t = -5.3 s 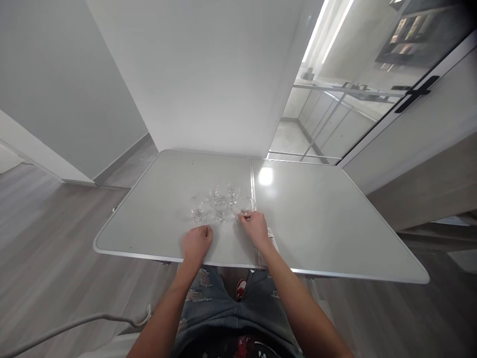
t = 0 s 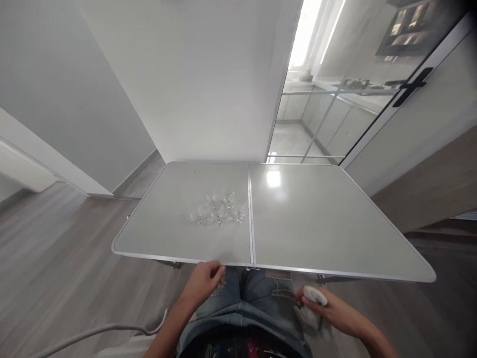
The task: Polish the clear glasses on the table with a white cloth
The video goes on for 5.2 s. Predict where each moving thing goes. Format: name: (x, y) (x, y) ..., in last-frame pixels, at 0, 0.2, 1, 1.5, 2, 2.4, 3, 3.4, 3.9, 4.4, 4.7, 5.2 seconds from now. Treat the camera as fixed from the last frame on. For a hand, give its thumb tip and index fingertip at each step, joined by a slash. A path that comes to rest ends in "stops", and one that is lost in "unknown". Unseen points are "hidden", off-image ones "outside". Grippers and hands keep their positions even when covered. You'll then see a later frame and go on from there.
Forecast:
white cloth: (314, 301) (300, 276) (281, 220) (278, 218) (270, 235) (259, 237) (264, 237) (264, 248) (265, 236) (264, 248) (262, 231) (262, 229)
clear stemmed glass: (218, 214) (218, 214) (215, 216) (218, 219) (251, 233) (250, 235) (251, 238) (251, 241) (248, 237) (249, 241) (249, 233) (245, 228)
left hand: (223, 266)/(221, 279) (216, 237)/(216, 246) (222, 219)/(213, 213) (222, 220)/(213, 210) (241, 240)/(243, 225) (240, 239)/(243, 227) (240, 241)/(246, 231) (242, 242)/(246, 232) (239, 240)/(243, 229) (243, 244)/(247, 230) (243, 242)/(244, 225) (239, 236)/(240, 222)
right hand: (310, 294)/(314, 294) (327, 249)/(307, 248) (294, 212)/(292, 211) (293, 211)/(289, 212) (267, 232)/(266, 234) (256, 247)/(261, 241) (266, 244)/(258, 226) (267, 255)/(269, 254) (269, 246)/(261, 235) (269, 262)/(268, 260) (269, 249)/(267, 253) (267, 237)/(259, 228)

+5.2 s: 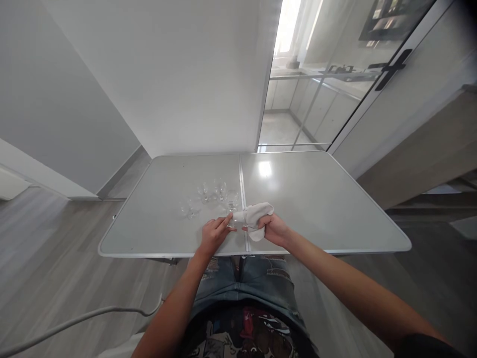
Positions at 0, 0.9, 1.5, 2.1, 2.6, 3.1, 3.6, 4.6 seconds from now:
white cloth: (254, 218) (256, 224) (251, 213) (254, 213) (270, 218) (256, 217) (262, 222) (259, 219)
clear stemmed glass: (238, 219) (242, 225) (238, 217) (237, 215) (250, 216) (246, 214) (256, 222) (253, 215)
left hand: (232, 227)/(232, 214) (238, 231)/(239, 216) (234, 224)/(233, 209) (233, 224)/(231, 209) (243, 224)/(244, 215) (243, 212)/(246, 230) (257, 230)/(250, 226) (253, 224)/(249, 230)
right hand: (259, 226)/(251, 217) (262, 235)/(264, 234) (259, 229)/(258, 235) (256, 218)/(254, 208) (272, 216)/(268, 213) (255, 222)/(251, 217) (271, 207)/(257, 208) (263, 203)/(256, 205)

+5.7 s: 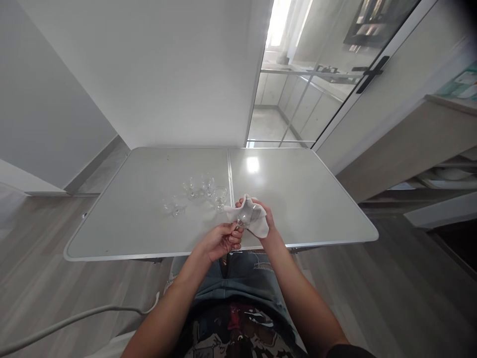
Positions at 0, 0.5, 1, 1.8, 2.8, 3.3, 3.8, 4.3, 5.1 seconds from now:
white cloth: (252, 218) (251, 202) (258, 212) (253, 203) (242, 219) (261, 213) (248, 228) (253, 242) (246, 237)
clear stemmed glass: (247, 216) (244, 216) (253, 224) (242, 218) (242, 213) (242, 211) (243, 206) (238, 214) (221, 214)
left hand: (240, 224)/(241, 233) (239, 225)/(241, 235) (243, 231)/(243, 241) (237, 227)/(240, 234) (244, 225)/(245, 229) (244, 225)/(245, 226) (245, 222)/(250, 217) (242, 224)/(231, 215) (226, 222)/(224, 207)
right hand: (252, 199)/(243, 203) (241, 213)/(237, 204) (254, 206)/(248, 217) (236, 219)/(227, 206) (254, 207)/(249, 194) (276, 198)/(258, 195) (247, 220)/(247, 216) (251, 225)/(245, 224) (237, 225)/(232, 231)

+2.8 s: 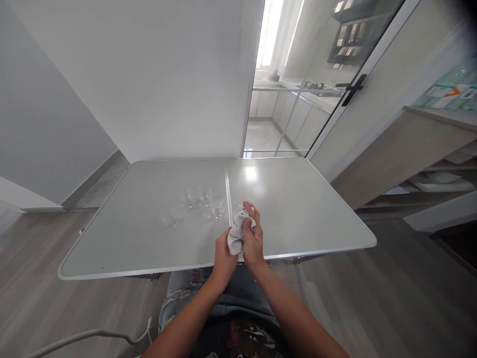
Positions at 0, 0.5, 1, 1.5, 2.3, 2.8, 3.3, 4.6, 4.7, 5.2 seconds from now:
white cloth: (238, 229) (258, 223) (245, 238) (251, 253) (243, 247) (231, 231) (239, 239) (245, 249) (242, 248) (233, 236)
clear stemmed glass: (239, 224) (239, 221) (240, 216) (235, 224) (219, 225) (213, 222) (214, 220) (220, 224) (219, 222) (217, 222)
left hand: (242, 235)/(242, 240) (241, 235)/(243, 236) (242, 232)/(247, 227) (239, 235)/(229, 226) (223, 233)/(222, 217) (219, 222)/(214, 211) (223, 228)/(216, 208) (225, 239)/(225, 214) (225, 235)/(222, 211) (229, 225)/(217, 209)
right hand: (250, 217)/(245, 204) (271, 207)/(254, 205) (243, 231)/(244, 226) (248, 235)/(243, 234) (235, 235)/(229, 242) (227, 233)/(226, 228) (230, 233)/(229, 233) (241, 232)/(232, 243) (237, 235)/(230, 241) (230, 232)/(228, 233)

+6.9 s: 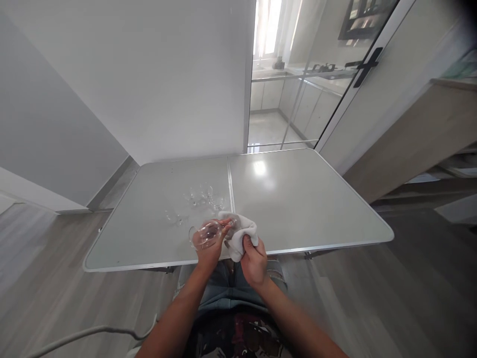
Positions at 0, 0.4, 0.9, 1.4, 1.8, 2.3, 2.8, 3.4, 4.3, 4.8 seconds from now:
white cloth: (241, 235) (243, 230) (246, 222) (246, 225) (246, 225) (250, 226) (243, 226) (240, 245) (258, 246) (254, 226)
clear stemmed glass: (210, 234) (211, 233) (213, 236) (216, 238) (216, 236) (221, 224) (240, 244) (246, 233) (253, 220) (257, 208)
left hand: (231, 227)/(223, 227) (231, 227)/(223, 225) (234, 229)/(226, 228) (236, 231)/(229, 229) (237, 229)/(231, 229) (234, 224)/(229, 224) (251, 254)/(248, 251) (246, 253)/(239, 250) (244, 235)/(251, 229) (235, 230)/(238, 223)
right hand: (246, 232)/(240, 229) (249, 231)/(243, 225) (252, 223)/(241, 218) (252, 224)/(241, 219) (253, 226)/(243, 220) (254, 229)/(247, 224) (257, 214)/(235, 219) (249, 279)/(234, 275) (248, 234)/(248, 226) (246, 217)/(249, 212)

